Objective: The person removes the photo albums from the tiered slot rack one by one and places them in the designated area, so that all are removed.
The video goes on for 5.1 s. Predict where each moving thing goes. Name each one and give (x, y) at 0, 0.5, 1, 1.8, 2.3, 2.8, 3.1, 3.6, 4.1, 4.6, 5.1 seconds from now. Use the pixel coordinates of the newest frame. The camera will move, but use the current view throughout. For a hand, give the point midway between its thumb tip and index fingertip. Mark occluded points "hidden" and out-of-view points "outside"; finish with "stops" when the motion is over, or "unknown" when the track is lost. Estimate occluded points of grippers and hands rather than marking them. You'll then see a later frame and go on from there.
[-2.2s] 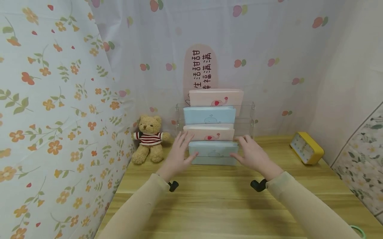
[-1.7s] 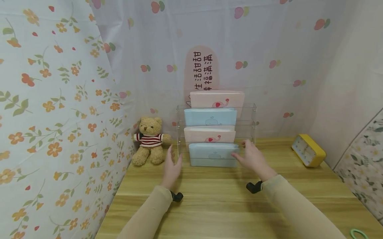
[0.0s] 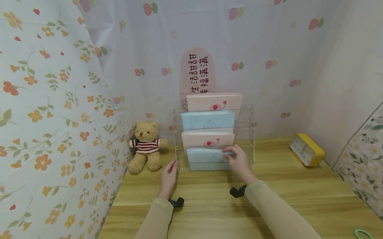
blue whale photo album: (210, 159) (208, 152) (212, 179) (219, 195) (222, 206) (224, 213) stops
right hand: (226, 154) (228, 148) (230, 167) (233, 177) (233, 186) (232, 194) (232, 196) (232, 197) (230, 167) (234, 134) (229, 130)

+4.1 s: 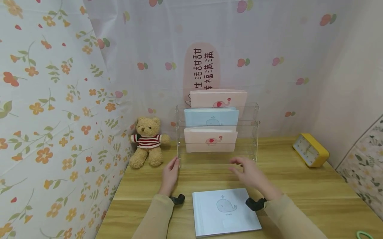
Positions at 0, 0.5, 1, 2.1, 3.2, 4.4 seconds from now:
pink elephant photo album: (211, 141) (211, 141) (209, 140) (207, 140) (211, 166) (219, 178)
right hand: (232, 166) (238, 132) (232, 128) (224, 133) (230, 155) (233, 165)

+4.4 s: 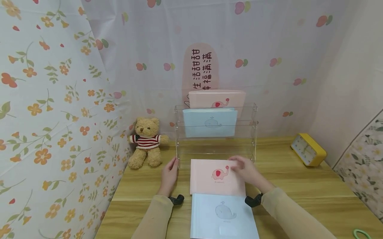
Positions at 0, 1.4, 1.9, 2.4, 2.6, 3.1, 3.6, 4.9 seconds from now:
pink elephant photo album: (217, 177) (220, 185) stops
right hand: (231, 165) (234, 176) (234, 176) (233, 177) (234, 177) (239, 161) (242, 132) (230, 113)

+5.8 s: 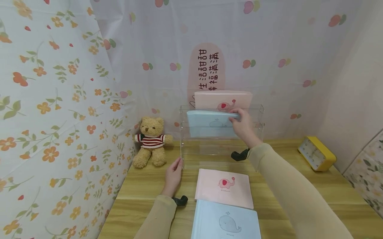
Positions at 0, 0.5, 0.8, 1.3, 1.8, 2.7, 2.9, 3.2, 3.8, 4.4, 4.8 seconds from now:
blue whale photo album: (214, 123) (220, 117) (237, 128) (261, 166) (274, 175) (286, 183) (291, 186) (297, 188) (303, 188) (295, 173) (285, 167)
right hand: (232, 116) (244, 113) (263, 127) (288, 162) (301, 174) (313, 184) (320, 186) (328, 190) (338, 187) (327, 173) (314, 164)

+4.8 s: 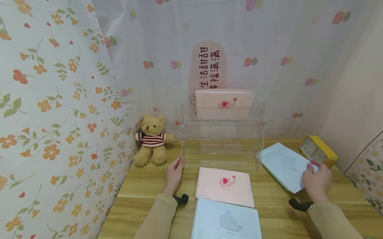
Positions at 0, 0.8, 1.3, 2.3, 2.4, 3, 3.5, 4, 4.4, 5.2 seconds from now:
blue whale photo album: (286, 166) (281, 166) (278, 167) (271, 159) stops
pink elephant photo album: (224, 104) (224, 104) (224, 104) (224, 104) (224, 104) (224, 104) (222, 104) (219, 97) (218, 98) (245, 156)
right hand: (316, 164) (304, 170) (299, 174) (257, 135) (252, 131) (243, 90) (231, 91) (233, 87) (238, 88) (265, 148)

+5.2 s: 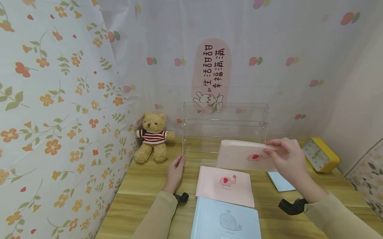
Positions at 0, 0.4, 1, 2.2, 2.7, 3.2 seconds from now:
pink elephant photo album: (247, 156) (260, 168) (274, 177) (286, 193) (290, 205) (285, 210)
right hand: (268, 148) (281, 160) (294, 168) (301, 180) (296, 188) (287, 194)

